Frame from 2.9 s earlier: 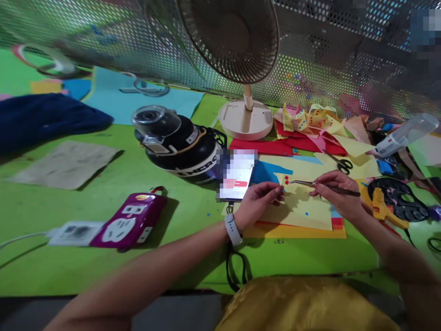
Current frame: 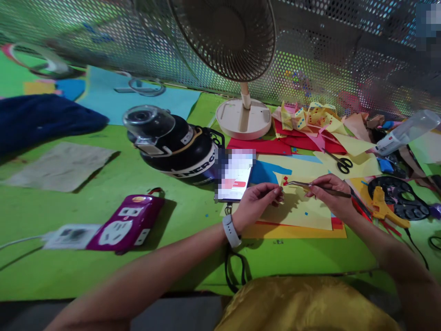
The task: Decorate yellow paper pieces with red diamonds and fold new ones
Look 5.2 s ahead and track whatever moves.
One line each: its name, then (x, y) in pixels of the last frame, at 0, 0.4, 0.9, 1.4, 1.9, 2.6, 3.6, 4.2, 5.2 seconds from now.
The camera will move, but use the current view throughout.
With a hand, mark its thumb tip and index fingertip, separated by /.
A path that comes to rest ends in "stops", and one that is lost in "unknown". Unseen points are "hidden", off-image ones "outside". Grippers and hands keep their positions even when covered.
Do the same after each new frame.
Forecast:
metal tweezers: (318, 188) (318, 186) (318, 186) (317, 187) (321, 188) (323, 192) (318, 197) stops
right hand: (309, 190)/(312, 185) (311, 184)/(313, 181) (311, 183)/(312, 182) (308, 187)/(311, 184) (313, 187)/(316, 182) (316, 186)/(319, 180) (311, 190)/(311, 187) (310, 197)/(306, 195) (310, 195)/(307, 192)

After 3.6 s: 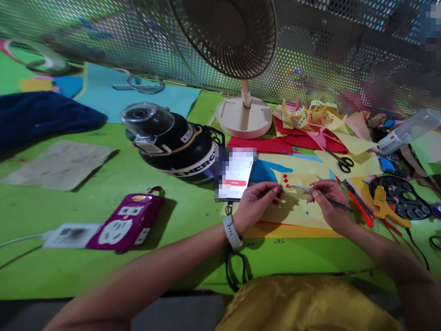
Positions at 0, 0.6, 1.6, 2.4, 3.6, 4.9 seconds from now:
yellow paper piece with red diamonds: (294, 183) (293, 183) (293, 183) (293, 183) (297, 198) (297, 198)
left hand: (281, 189)/(282, 188) (282, 188)/(281, 187) (282, 187)/(281, 187) (281, 188)/(281, 187) (292, 203)/(289, 204) (292, 204)/(289, 206)
right hand: (313, 189)/(313, 186) (311, 196)/(307, 194) (311, 195)/(308, 192) (311, 193)/(311, 191) (305, 195)/(298, 189) (305, 193)/(299, 189)

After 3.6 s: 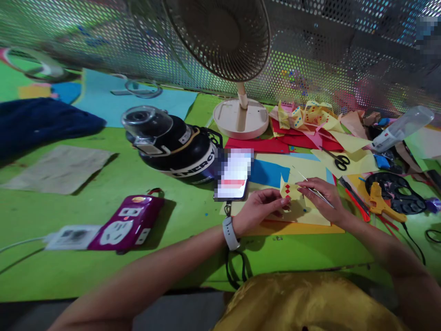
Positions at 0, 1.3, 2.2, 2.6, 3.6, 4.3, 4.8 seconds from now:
yellow paper piece with red diamonds: (294, 195) (294, 195) (290, 187) (281, 194) (277, 188) stops
metal tweezers: (314, 190) (315, 191) (318, 181) (311, 196) (316, 180) stops
yellow hot glue gun: (380, 202) (380, 202) (380, 202) (380, 202) (380, 202) (379, 201) (378, 184)
left hand: (289, 200)/(287, 201) (289, 201)/(287, 204) (283, 194)/(279, 197) (287, 198)/(283, 206) (285, 194)/(281, 194) (284, 193)/(281, 192) (286, 195)/(282, 195)
right hand: (301, 192)/(294, 187) (302, 191)/(296, 187) (307, 183)/(304, 179) (298, 195)/(290, 190) (372, 200)/(361, 188) (384, 213)/(383, 198) (367, 194)/(365, 189)

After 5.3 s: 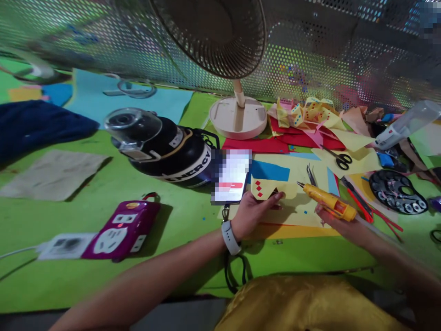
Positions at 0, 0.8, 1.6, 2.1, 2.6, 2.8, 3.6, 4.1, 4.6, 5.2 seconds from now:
metal tweezers: (312, 177) (312, 177) (312, 177) (312, 177) (312, 177) (312, 177) (312, 177) (312, 177) (312, 177) (321, 184)
yellow hot glue gun: (329, 202) hidden (325, 205) (324, 205) (324, 205) (324, 205) (382, 193) (391, 204) (391, 198) (391, 198)

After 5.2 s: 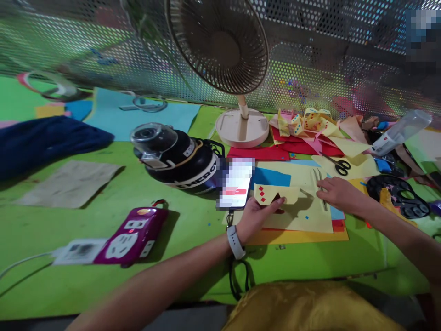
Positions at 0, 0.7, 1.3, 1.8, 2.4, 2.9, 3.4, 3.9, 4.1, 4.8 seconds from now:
metal tweezers: (320, 188) (319, 186) (322, 170) (311, 166) (306, 149) (303, 148) (302, 147) stops
right hand: (325, 194)/(321, 197) (319, 189)/(321, 182) (326, 180)/(319, 172) (311, 163)/(308, 166) (306, 144)/(306, 148) (303, 144)/(303, 148) (301, 144)/(300, 147) stops

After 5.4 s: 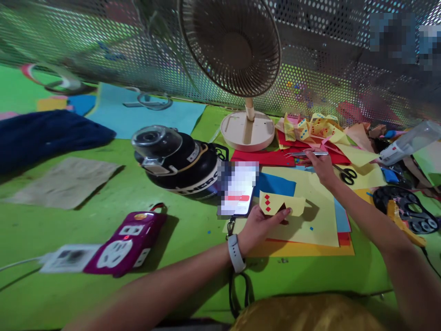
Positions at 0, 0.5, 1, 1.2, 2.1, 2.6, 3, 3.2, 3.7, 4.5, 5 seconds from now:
metal tweezers: (306, 154) (304, 154) (294, 152) (294, 152) (298, 151) (295, 153) (291, 151) stops
right hand: (304, 150)/(305, 151) (302, 150)/(302, 152) (290, 148)/(291, 149) (290, 148)/(291, 150) (293, 147)/(294, 149) (292, 149)/(293, 151) (287, 147)/(289, 149) stops

